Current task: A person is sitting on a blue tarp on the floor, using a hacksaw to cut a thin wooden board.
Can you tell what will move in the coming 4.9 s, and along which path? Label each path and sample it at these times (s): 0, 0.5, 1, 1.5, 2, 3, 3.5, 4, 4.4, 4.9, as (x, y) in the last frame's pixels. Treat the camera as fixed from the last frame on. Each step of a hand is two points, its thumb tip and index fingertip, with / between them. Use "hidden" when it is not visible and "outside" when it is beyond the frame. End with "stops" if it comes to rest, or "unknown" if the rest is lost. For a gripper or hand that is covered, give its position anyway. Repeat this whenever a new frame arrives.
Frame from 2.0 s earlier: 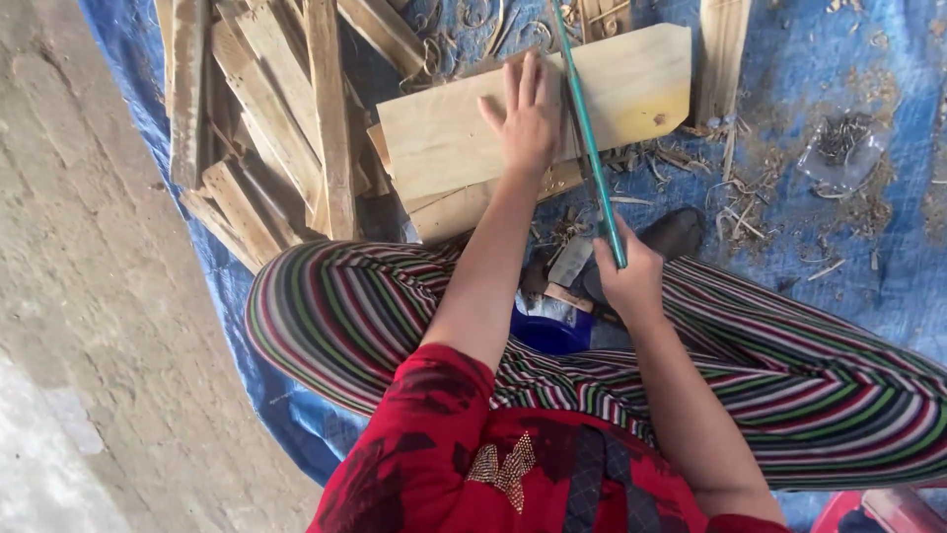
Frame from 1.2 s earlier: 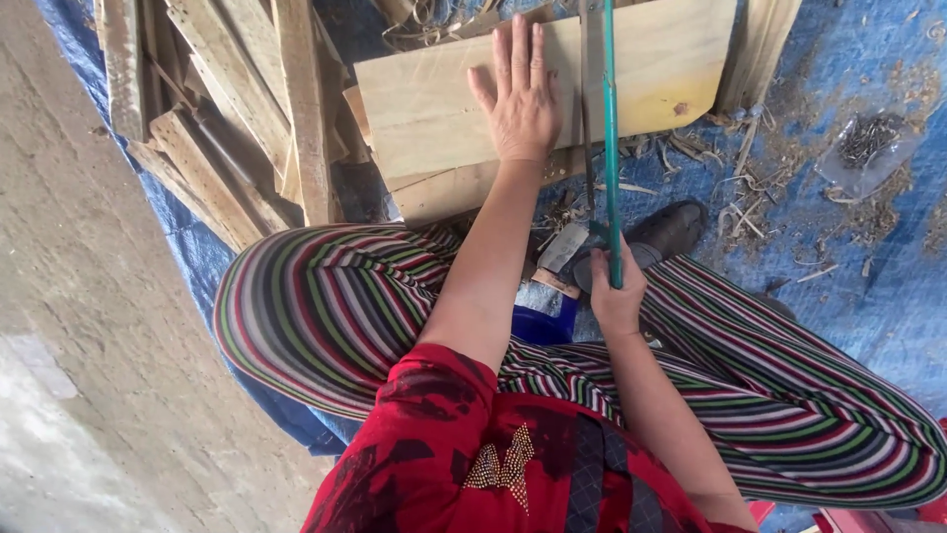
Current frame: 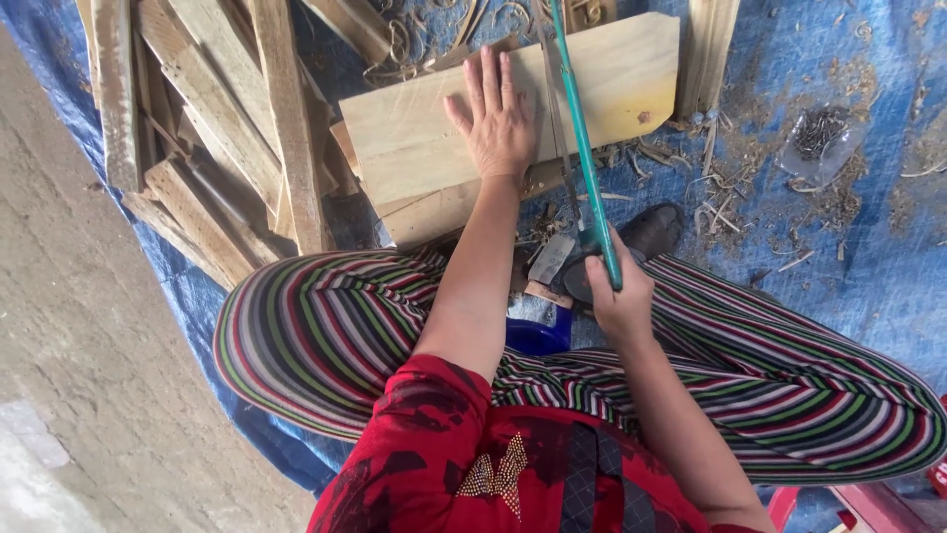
teal hacksaw: (583, 145) (590, 147) (588, 153) (586, 148) (579, 130) (583, 150) (585, 170) (588, 168) (582, 151) (577, 158)
long thin pale wooden board: (496, 113) (493, 115) (495, 113) (492, 115) (492, 112) (483, 106) (495, 138) (493, 137) (493, 126) (491, 127)
left hand: (525, 97)/(501, 55) (520, 104)/(500, 59) (522, 102)/(500, 61) (519, 106)/(497, 66) (519, 107)/(492, 70) (489, 92)/(460, 49) (500, 82)/(499, 60) (524, 87)/(489, 48) (520, 88)/(496, 69) (517, 87)/(499, 54)
right hand: (592, 262)/(606, 224) (614, 258)/(623, 225) (612, 283)/(618, 246) (610, 284)/(617, 250) (597, 258)/(605, 225) (599, 278)/(608, 244) (602, 302)/(611, 263) (608, 299)/(619, 261) (610, 281)/(618, 248) (601, 284)/(611, 246)

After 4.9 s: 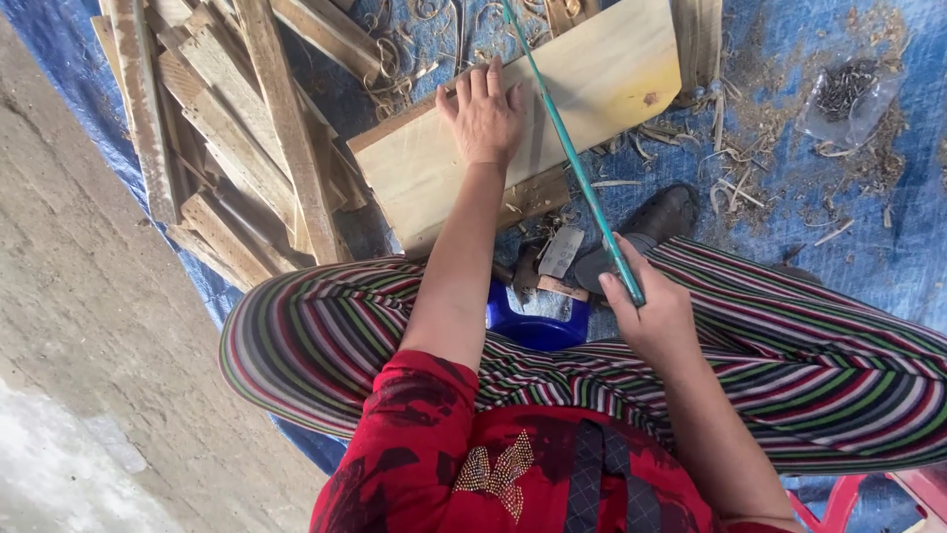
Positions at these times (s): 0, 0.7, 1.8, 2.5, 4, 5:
teal hacksaw: (571, 152) (572, 150) (546, 99) (554, 119) (572, 131) (544, 95)
left hand: (516, 87)/(495, 57) (515, 83)/(493, 58) (509, 88)/(493, 73) stops
right hand: (609, 280)/(618, 238) (612, 282)/(620, 240) (578, 205)/(587, 164) (589, 237)/(597, 197) (635, 267)/(629, 239) (588, 213)/(587, 193)

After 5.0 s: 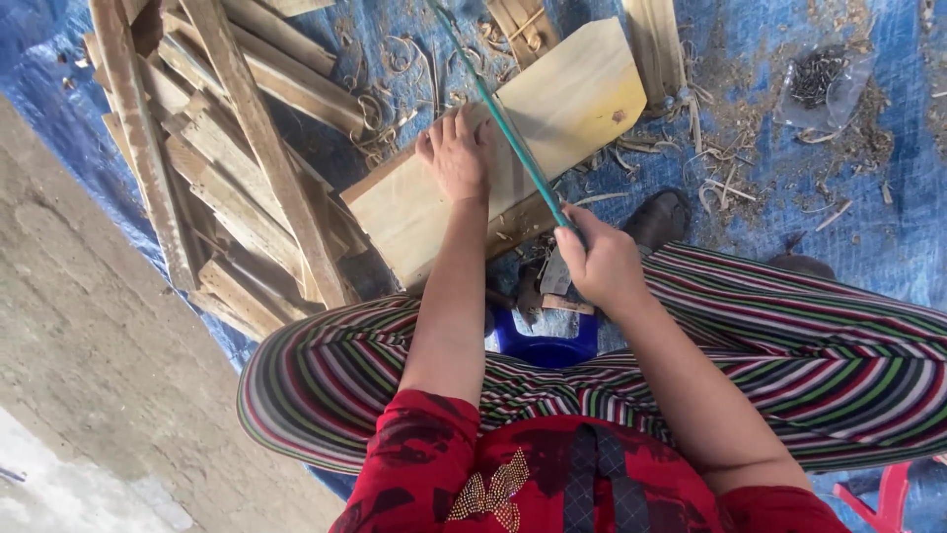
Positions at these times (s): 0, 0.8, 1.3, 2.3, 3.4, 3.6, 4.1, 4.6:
teal hacksaw: (503, 124) (530, 157) (534, 162) (540, 169) (518, 139) (523, 137) (510, 120) (531, 146)
right hand: (561, 230)/(561, 209) (600, 274)/(600, 245) (597, 271)/(594, 246) (614, 293)/(610, 260) (580, 251)/(580, 218) (593, 257)/(593, 228) (567, 218)/(567, 193) (598, 266)/(597, 233)

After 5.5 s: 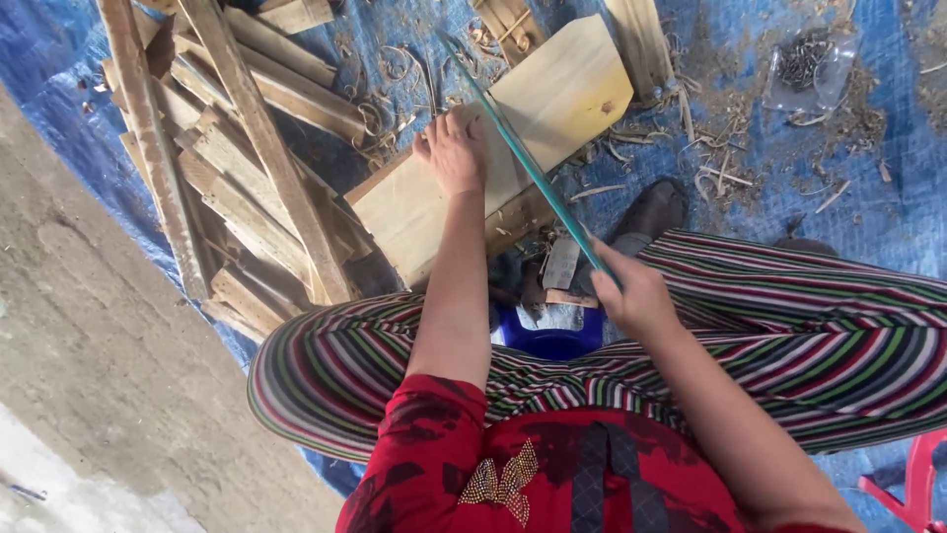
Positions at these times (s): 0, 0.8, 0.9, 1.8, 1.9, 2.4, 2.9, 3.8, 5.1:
teal hacksaw: (527, 163) (495, 107) (499, 102) (621, 160) (621, 158) (611, 163) (605, 149) (635, 186) (650, 185)
long thin pale wooden board: (471, 163) (471, 171) (473, 172) (446, 203) (446, 201) (448, 198) (444, 201) (468, 245) (378, 314)
left hand: (478, 121)/(459, 111) (475, 128)/(462, 117) (476, 126)/(463, 114) (473, 129)/(464, 114) (472, 127)/(464, 113) (481, 123)/(470, 122) (498, 124)/(461, 99) (510, 163)/(501, 131) (408, 142)/(410, 140)
right hand: (594, 275)/(593, 243) (565, 206)/(559, 180) (567, 206)/(559, 179) (686, 311)/(668, 270) (683, 305)/(665, 267) (669, 298)/(651, 263) (678, 305)/(657, 265) (696, 331)/(666, 292) (728, 320)/(684, 290)

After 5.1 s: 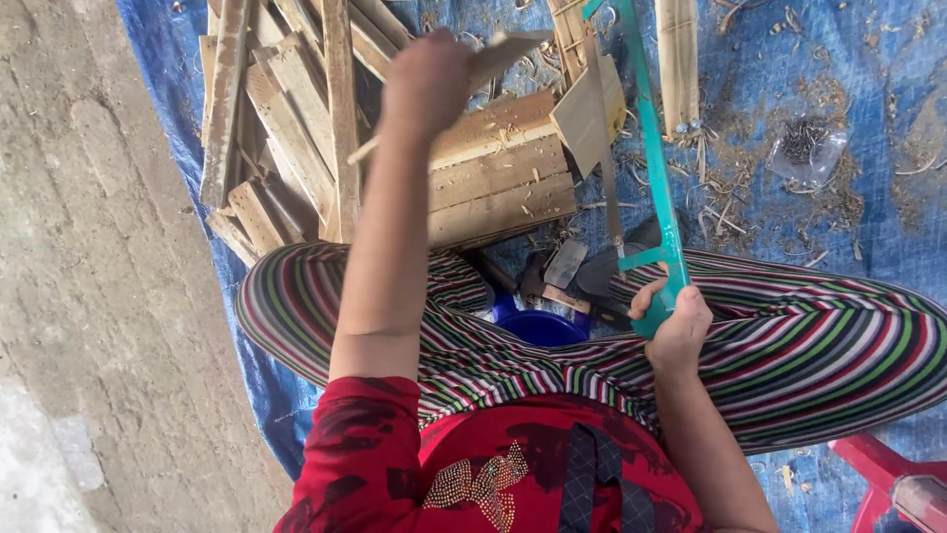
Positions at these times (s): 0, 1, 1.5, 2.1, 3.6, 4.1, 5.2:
teal hacksaw: (654, 155) (888, 269) (864, 235) (851, 203) (869, 191) (863, 190) (857, 195)
short yellow-stained wooden board with clipped corners: (589, 116) (605, 105) (515, 104) (491, 130) (513, 127) (505, 135) (505, 139)
left hand: (460, 68)/(461, 71) (565, 122)/(561, 111) (455, 62)/(452, 50) (435, 110)/(433, 104) (503, 152)/(493, 141) (525, 186)/(516, 93) (520, 166)/(497, 78)
right hand: (694, 284)/(660, 260) outside/(858, 346) (933, 354)/(878, 279) (919, 299)/(867, 234) outside/(886, 222) (945, 283)/(883, 219) (937, 275)/(879, 221)

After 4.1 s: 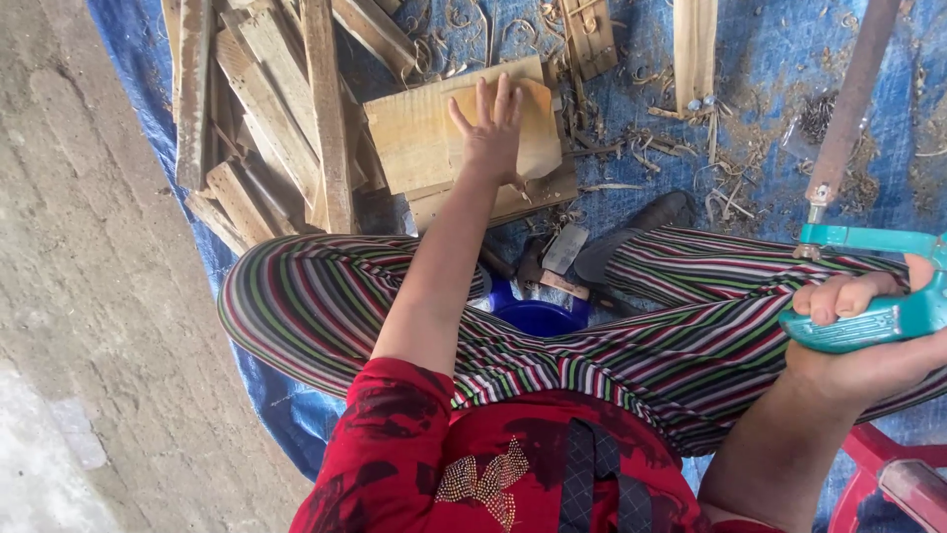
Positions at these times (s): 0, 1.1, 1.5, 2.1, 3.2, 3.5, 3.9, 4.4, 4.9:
teal hacksaw: (888, 222) (880, 227) (922, 208) (925, 204) (864, 217) (859, 229) (853, 230) (860, 234) (895, 219)
long thin pale wooden board: (441, 130) (441, 130) (441, 130) (441, 130) (441, 130) (441, 130) (421, 119) (499, 121) (542, 94)
short yellow-stained wooden board with clipped corners: (503, 133) (503, 138) (500, 139) (500, 125) (487, 124) (488, 132) (497, 126) (518, 86) (474, 90)
left hand: (523, 187)/(516, 89) (518, 167)/(495, 71) (532, 192)/(530, 98) (536, 176)/(506, 83) (538, 151)/(538, 93) (543, 136)/(531, 58) (493, 107)/(484, 72) (494, 73)/(484, 30) (471, 134)/(477, 134)
right hand: outside/(906, 254) outside/(902, 255) outside/(887, 254) outside/(886, 243) (936, 313)/(869, 241) (939, 317)/(877, 251) (925, 305)/(889, 248) (936, 312)/(890, 246) (934, 336)/(869, 248)

